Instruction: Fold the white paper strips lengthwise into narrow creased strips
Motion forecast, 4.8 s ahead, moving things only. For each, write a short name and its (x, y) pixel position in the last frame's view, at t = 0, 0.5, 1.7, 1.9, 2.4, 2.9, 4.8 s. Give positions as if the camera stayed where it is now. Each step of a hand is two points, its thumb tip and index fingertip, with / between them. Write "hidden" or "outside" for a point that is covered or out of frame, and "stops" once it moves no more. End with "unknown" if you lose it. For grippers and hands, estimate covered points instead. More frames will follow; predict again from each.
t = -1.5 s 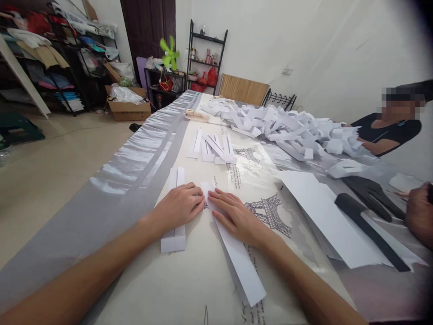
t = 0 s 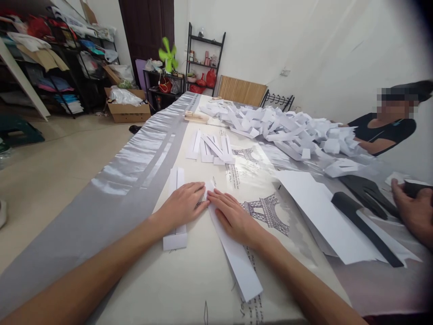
long white paper strip: (229, 237) (230, 236) (228, 245) (229, 247) (229, 248) (229, 237) (227, 240)
left hand: (208, 200)/(208, 194) (208, 199)/(208, 192) (212, 201)/(220, 192) (213, 202)/(218, 192) (217, 205)/(219, 191) (219, 209)/(219, 189) (227, 215)/(219, 189)
right hand: (219, 210)/(204, 197) (217, 210)/(205, 195) (215, 213)/(204, 199) (216, 215)/(208, 203) (224, 213)/(212, 201) (235, 255)/(223, 232) unknown

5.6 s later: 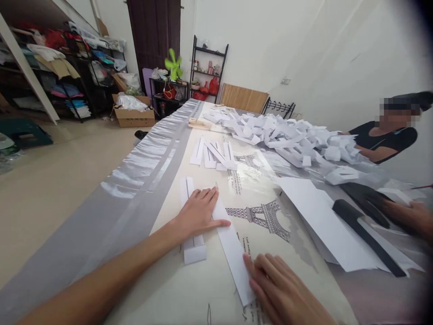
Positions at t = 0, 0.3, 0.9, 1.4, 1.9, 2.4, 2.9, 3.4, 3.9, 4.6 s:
long white paper strip: (230, 242) (230, 241) (233, 247) (238, 223) (237, 228) (238, 225) (237, 206) (246, 189) (254, 251) (237, 242)
left hand: (233, 224)/(223, 193) (233, 223)/(222, 196) (232, 222)/(223, 197) (217, 215)/(214, 216) (223, 221)/(212, 231) (226, 225)/(218, 226) (202, 197)/(190, 207) (208, 192)/(200, 201) (230, 215)/(227, 225) (215, 207)/(210, 197)

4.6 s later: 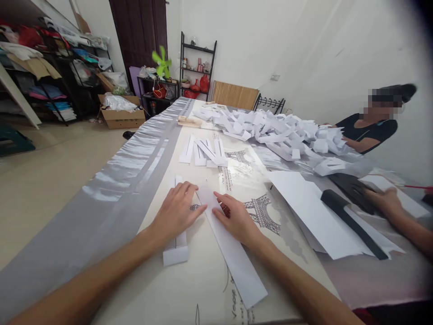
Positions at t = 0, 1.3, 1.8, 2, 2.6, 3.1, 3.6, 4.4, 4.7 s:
left hand: (204, 205)/(199, 195) (210, 213)/(204, 188) (211, 213)/(201, 183) (211, 213)/(201, 184) (208, 215)/(203, 202) (203, 210)/(199, 206) (199, 203)/(198, 207) (195, 209)/(203, 209) (191, 213)/(202, 212)
right hand: (216, 209)/(210, 193) (213, 208)/(206, 199) (214, 208)/(201, 198) (210, 213)/(199, 199) (207, 218)/(197, 200) (214, 214)/(200, 203) (213, 221)/(199, 206) stops

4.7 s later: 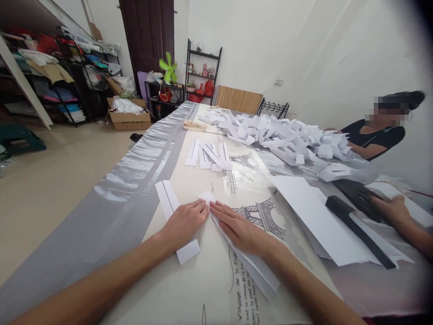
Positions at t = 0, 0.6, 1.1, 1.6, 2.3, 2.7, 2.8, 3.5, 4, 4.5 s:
long white paper strip: (238, 247) (238, 244) (233, 244) (231, 241) (231, 242) (233, 242) (232, 242) (231, 239) (232, 241) (234, 243)
left hand: (197, 215)/(207, 214) (194, 214)/(205, 214) (204, 205)/(203, 210) (197, 208)/(201, 211) (220, 219)/(209, 206) (223, 224)/(209, 207) (223, 225)/(208, 208) (219, 230)/(209, 208) (228, 231)/(206, 210) (228, 232)/(208, 212)
right hand: (221, 223)/(208, 207) (222, 221)/(210, 203) (219, 240)/(208, 217) (221, 240)/(206, 221) (241, 269)/(226, 244) (249, 283)/(232, 253) (249, 284)/(232, 254) (248, 281)/(231, 253) (252, 286)/(234, 260) unknown

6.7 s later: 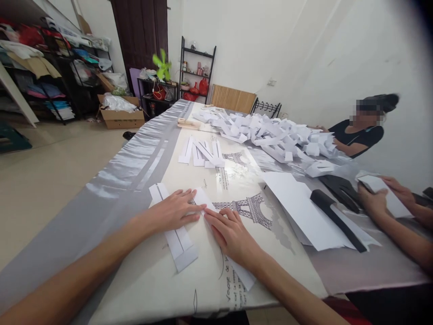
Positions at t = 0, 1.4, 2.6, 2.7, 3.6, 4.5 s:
long white paper strip: (221, 233) (223, 197) (217, 228) (216, 228) (216, 232) (216, 232)
left hand: (199, 216)/(207, 207) (209, 206)/(204, 218) (200, 206)/(195, 204) (200, 206)/(195, 203) (196, 204)/(199, 193) (196, 205)/(197, 195)
right hand: (214, 226)/(204, 219) (222, 188)/(220, 184) (202, 215)/(196, 196) (202, 214)/(196, 196) (198, 221)/(194, 201) (202, 219)/(192, 201)

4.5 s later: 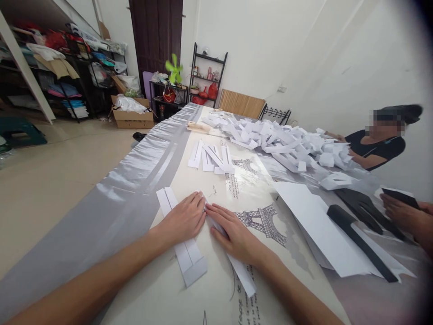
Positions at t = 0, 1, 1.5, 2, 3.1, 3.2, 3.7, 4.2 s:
left hand: (206, 213)/(207, 203) (214, 209)/(207, 202) (218, 215)/(210, 201) (217, 214)/(210, 200) (221, 220)/(209, 193) (221, 220)/(209, 193) (213, 208)/(207, 189) (213, 209)/(214, 191)
right hand: (213, 230)/(202, 209) (230, 257)/(217, 231) (239, 282)/(228, 252) (251, 316)/(245, 286) (250, 281)/(237, 280) (245, 264)/(241, 280) (239, 244)/(224, 238) (230, 239)/(229, 235)

